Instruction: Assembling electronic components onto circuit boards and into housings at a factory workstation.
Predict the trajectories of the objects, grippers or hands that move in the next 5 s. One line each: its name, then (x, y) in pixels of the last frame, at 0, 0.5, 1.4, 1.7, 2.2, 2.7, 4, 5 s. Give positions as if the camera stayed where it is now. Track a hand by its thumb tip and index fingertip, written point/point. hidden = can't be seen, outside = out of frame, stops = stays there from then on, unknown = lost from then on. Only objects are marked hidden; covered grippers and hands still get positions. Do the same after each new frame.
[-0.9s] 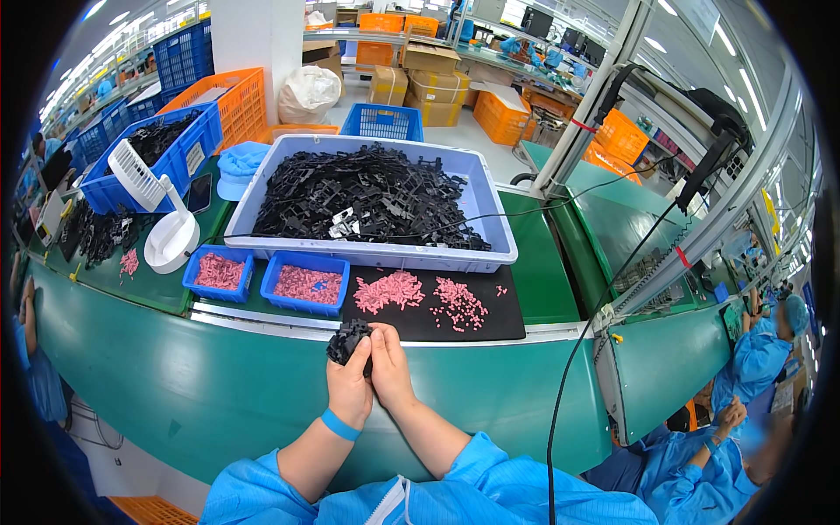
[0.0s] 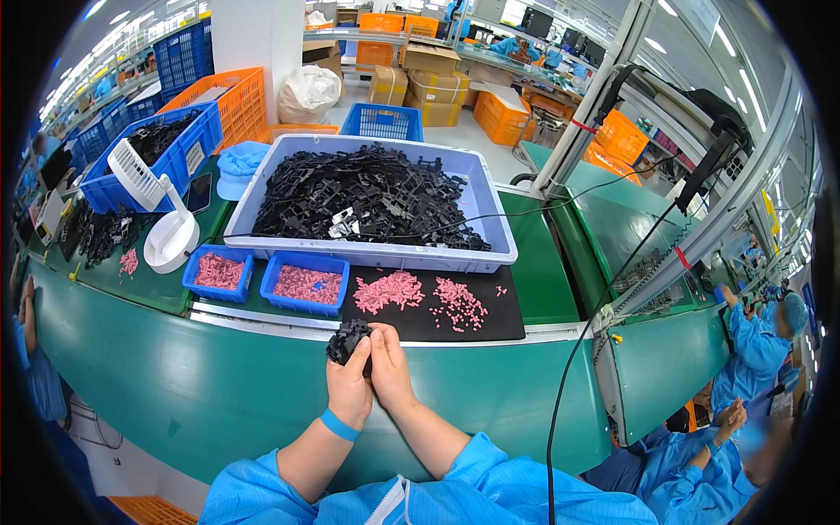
bunch of black plastic parts: (348, 343) (349, 343) (367, 326) (368, 325) (372, 323) (366, 338) (359, 345) (376, 326)
right hand: (377, 333)/(367, 329) (378, 333)/(368, 328) (399, 321)/(385, 317) (396, 320)/(383, 320) (398, 321)/(386, 316) (394, 328)/(380, 325) (390, 335)/(378, 331) (399, 322)/(391, 321)

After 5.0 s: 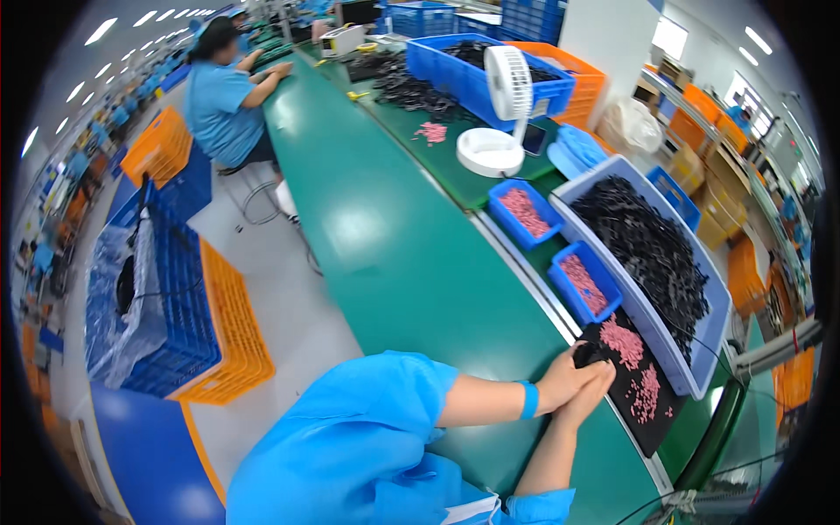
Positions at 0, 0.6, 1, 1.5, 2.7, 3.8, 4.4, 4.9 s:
bunch of black plastic parts: (589, 354) (588, 342) (588, 340) (584, 342) (581, 337) (602, 335) stops
right hand: (603, 367)/(595, 360) (594, 347)/(594, 345) (607, 357)/(597, 346) (603, 360)/(594, 348) (598, 353)/(596, 344) (593, 332)/(590, 326) stops

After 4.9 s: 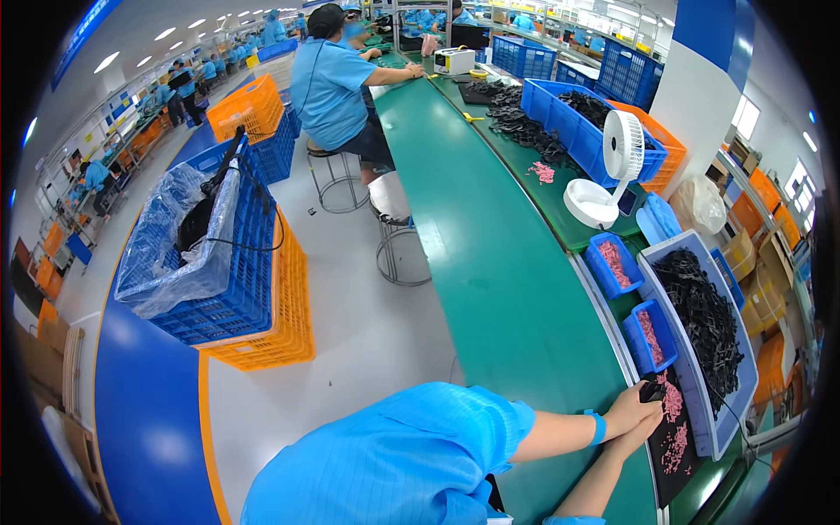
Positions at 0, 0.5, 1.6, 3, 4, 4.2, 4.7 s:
right hand: (646, 384)/(646, 384) (649, 404)/(645, 397) (696, 512)/(725, 477) unknown

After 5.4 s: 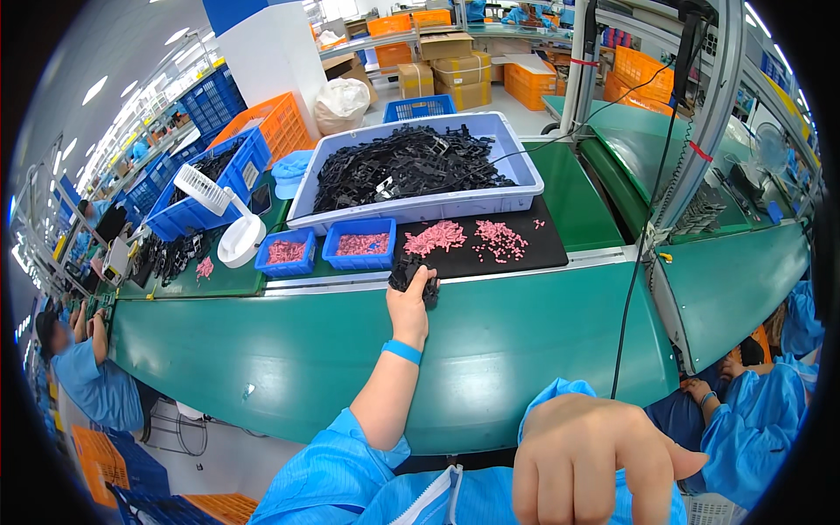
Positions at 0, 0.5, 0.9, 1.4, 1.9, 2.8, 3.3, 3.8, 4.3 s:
right hand: (712, 464)/outside (702, 482)/outside (706, 484)/outside (694, 506)/outside (720, 489)/(713, 500) (760, 429)/(735, 455) (763, 425)/(737, 452) unknown

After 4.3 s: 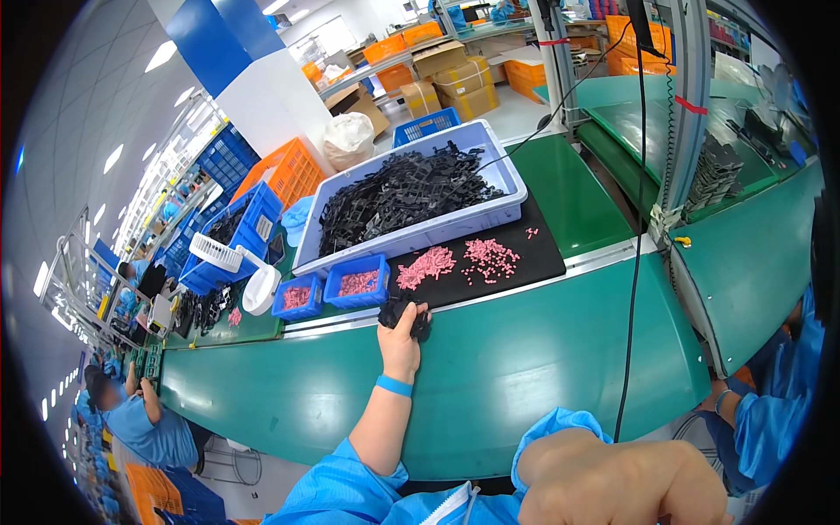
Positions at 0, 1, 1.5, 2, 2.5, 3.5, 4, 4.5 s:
bunch of black plastic parts: (402, 317) (404, 317) (404, 317) (404, 317) (407, 315) (391, 321) (356, 336) (224, 411)
green circuit board on black fixture: (148, 364) (148, 364) (148, 364) (148, 364) (148, 364) (148, 364) (148, 364) (194, 388)

